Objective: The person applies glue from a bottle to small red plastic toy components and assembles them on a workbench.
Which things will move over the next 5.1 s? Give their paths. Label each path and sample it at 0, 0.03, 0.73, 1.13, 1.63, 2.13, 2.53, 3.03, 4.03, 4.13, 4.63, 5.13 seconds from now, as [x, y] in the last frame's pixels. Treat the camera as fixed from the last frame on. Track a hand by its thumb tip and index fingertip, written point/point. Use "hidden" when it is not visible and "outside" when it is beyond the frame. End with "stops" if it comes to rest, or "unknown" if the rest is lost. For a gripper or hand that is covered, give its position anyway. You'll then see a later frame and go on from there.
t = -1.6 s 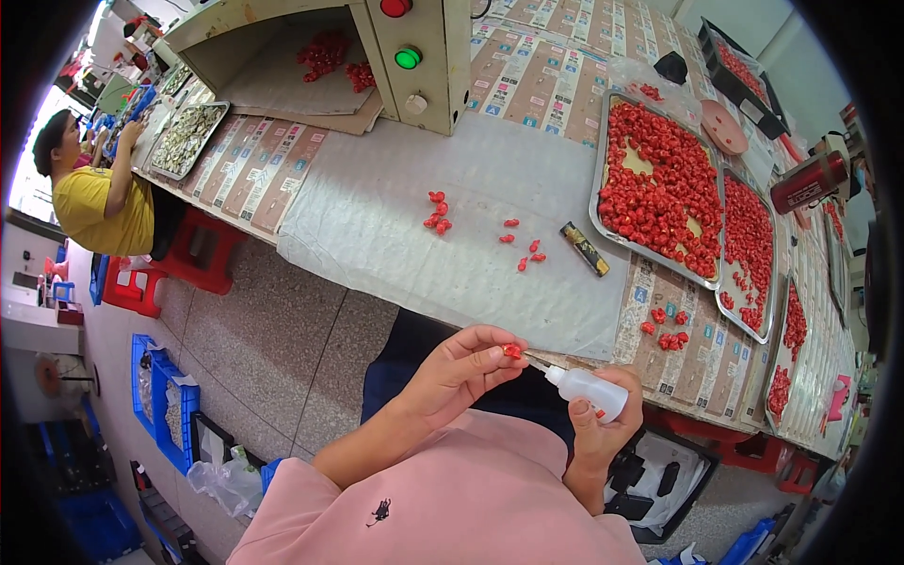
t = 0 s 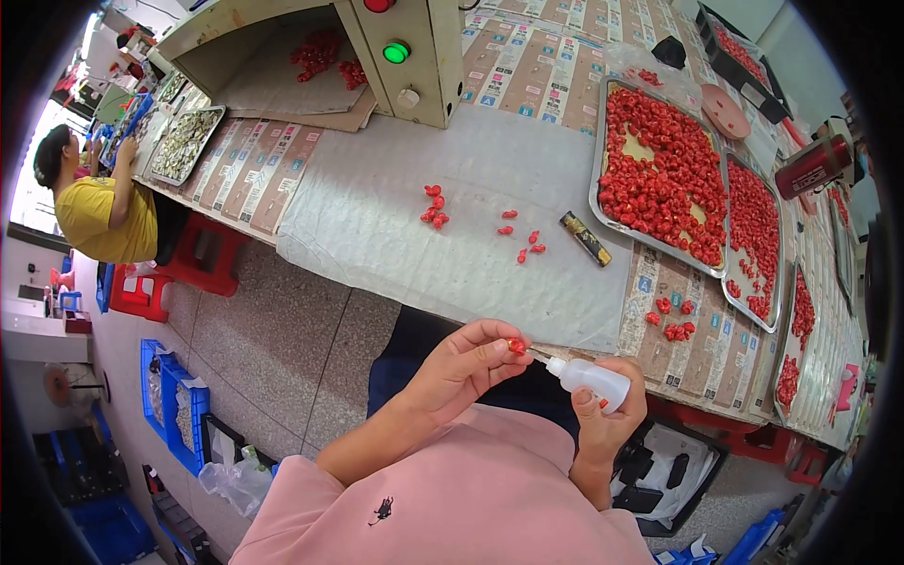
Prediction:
white plastic glue bottle: [593, 383] [593, 383] [594, 382] [595, 381] [595, 382] [595, 381] [597, 381] [596, 379] [547, 305] [540, 303] [479, 329] [392, 346]
red plastic toy body: [517, 346] [517, 346] [518, 349] [519, 348] [517, 347] [517, 347] [512, 348] [514, 347] [477, 251] [476, 251] stops
left hand: [501, 346]/[513, 334] [501, 345]/[513, 333] [502, 344]/[514, 335] [504, 343]/[517, 335] [502, 341]/[517, 334] [502, 341]/[515, 336] [497, 337]/[517, 335] [497, 338]/[517, 336] [475, 265]/[478, 245] [479, 272]/[480, 248] [494, 341]/[492, 297] [413, 356]/[407, 319]
right hand: [574, 388]/[601, 367] [574, 388]/[601, 367] [573, 387]/[601, 367] [575, 388]/[604, 366] [576, 389]/[606, 366] [576, 389]/[603, 367] [581, 388]/[606, 365] [581, 390]/[607, 360] [534, 318]/[554, 297] [529, 316]/[550, 296] [540, 310]/[540, 291] [591, 252]/[600, 241]

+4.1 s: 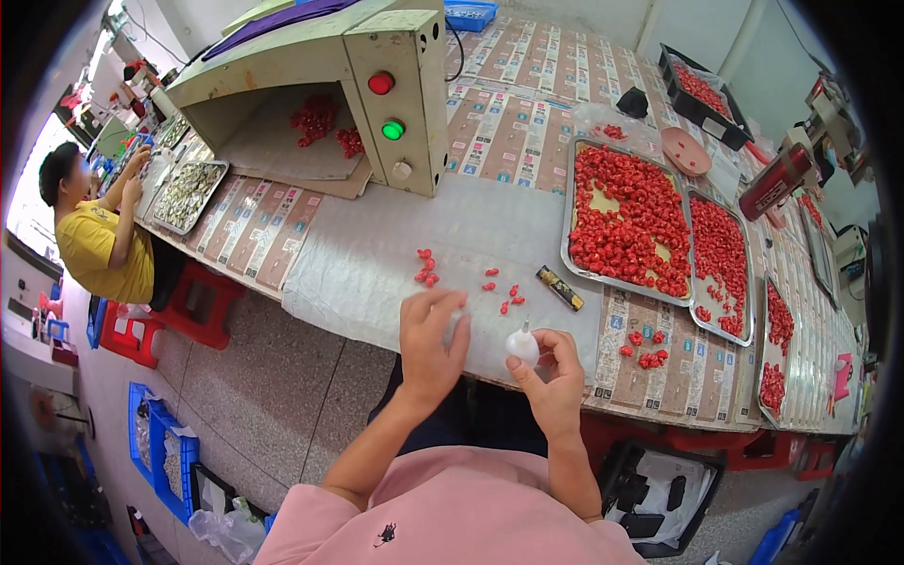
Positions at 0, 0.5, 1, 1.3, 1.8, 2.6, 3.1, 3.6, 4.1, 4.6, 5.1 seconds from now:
white plastic glue bottle: [523, 347] [469, 373] [392, 392] [359, 395] [342, 403] [349, 402] stops
black and gold lighter: [559, 288] [559, 288] [564, 290] [436, 384] [353, 358] stops
left hand: [467, 323]/[467, 302] [484, 382]/[479, 345] [411, 400]/[404, 368] [377, 399]/[367, 378] [357, 406]/[345, 394] [363, 403]/[353, 393] stops
right hand: [513, 359]/[531, 340] [522, 352]/[522, 336] [566, 299]/[574, 288] [452, 390]/[451, 375] [350, 347]/[363, 371] [352, 357]/[366, 376] [354, 355]/[367, 375] stops

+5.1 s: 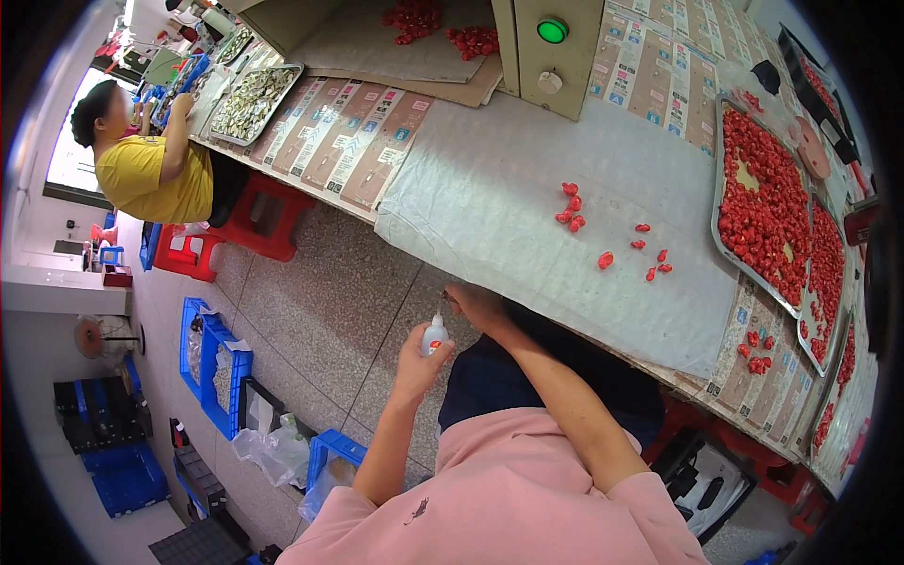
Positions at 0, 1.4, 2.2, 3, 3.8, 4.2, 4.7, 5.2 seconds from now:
white plastic glue bottle: [435, 339] [435, 338] [437, 338] [439, 342] [615, 375] [645, 371] [662, 374] [676, 381]
red plastic toy body: [605, 260] [605, 260] [605, 260] [605, 260] [605, 260] [605, 260] [605, 290] [605, 321]
black and gold lighter: [446, 294] [447, 293] [459, 285] [467, 346] [719, 316] stops
left hand: [453, 343]/[442, 330] [454, 342]/[442, 329] [439, 333]/[443, 324] [442, 338]/[445, 324] [618, 404]/[621, 341] [634, 398]/[637, 330] [597, 266]/[608, 248] [594, 327]/[607, 304]
right hand: [449, 289]/[455, 304] [450, 284]/[459, 310] [463, 275]/[459, 291] [477, 340]/[471, 347] [667, 360]/[683, 335] [641, 374]/[656, 344] [665, 371]/[665, 344] [685, 376]/[676, 348]

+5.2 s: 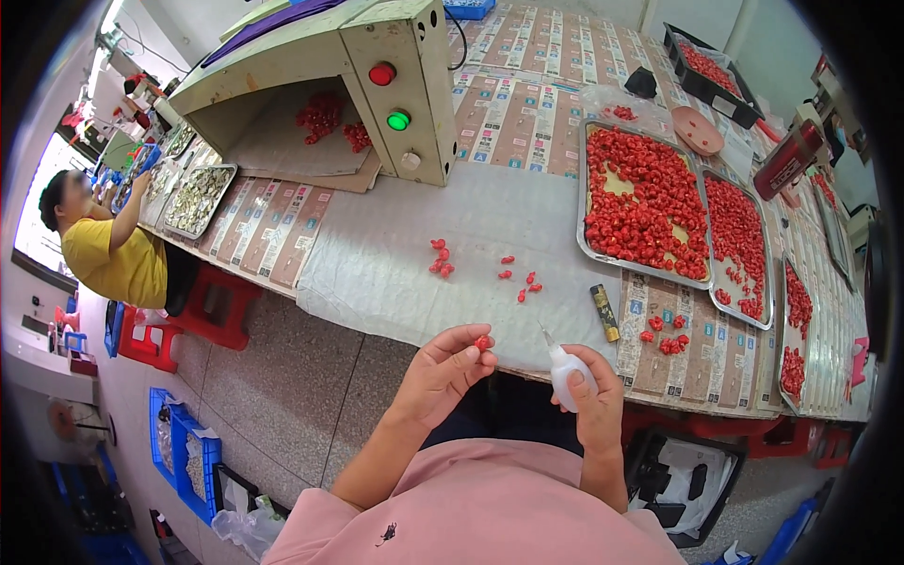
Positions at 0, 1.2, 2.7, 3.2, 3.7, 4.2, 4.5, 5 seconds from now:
white plastic glue bottle: [571, 380] [594, 380] [580, 389] stops
red plastic toy body: [483, 343] [496, 371] stops
left hand: [472, 350]/[484, 329] [486, 372]/[496, 355] [494, 375]/[503, 359] [494, 374]/[504, 359] unknown
right hand: [573, 372]/[565, 352] [584, 387]/[595, 361] [565, 390]/[584, 374] stops

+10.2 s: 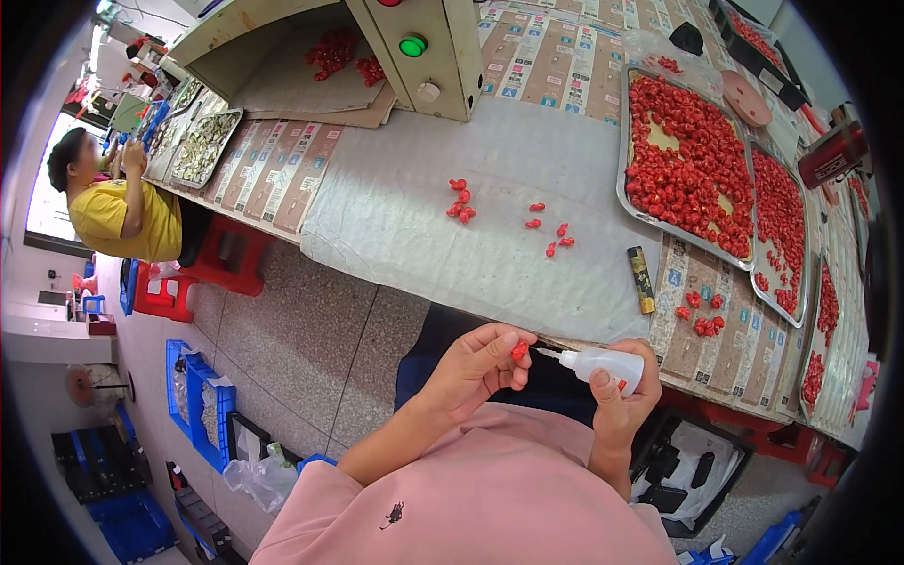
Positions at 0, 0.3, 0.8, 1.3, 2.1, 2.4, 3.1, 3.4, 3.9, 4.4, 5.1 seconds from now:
white plastic glue bottle: [607, 370] [608, 370] [608, 368] [612, 370] [607, 373] [605, 374] [608, 371] [610, 370] [616, 312] [626, 253] [624, 250]
red plastic toy body: [520, 350] [519, 349] [521, 351] [525, 348] [527, 342] [526, 341] [527, 340] [529, 342] [525, 342] [509, 348] [489, 343]
left hand: [508, 335]/[529, 339] [507, 333]/[529, 339] [508, 334]/[531, 340] [511, 337]/[530, 334] [517, 353]/[519, 327] [516, 354]/[518, 328] [519, 354]/[521, 329] [518, 353]/[523, 329] [509, 343]/[525, 330] [491, 342]/[512, 335] [472, 340]/[491, 330]
right hand: [594, 371]/[613, 353] [593, 373]/[613, 353] [593, 369]/[613, 351] [598, 371]/[616, 352] [591, 376]/[612, 355] [588, 377]/[609, 356] [591, 371]/[612, 351] [596, 371]/[616, 351] [601, 315]/[622, 297] [607, 263]/[628, 245] [557, 269]/[558, 256]

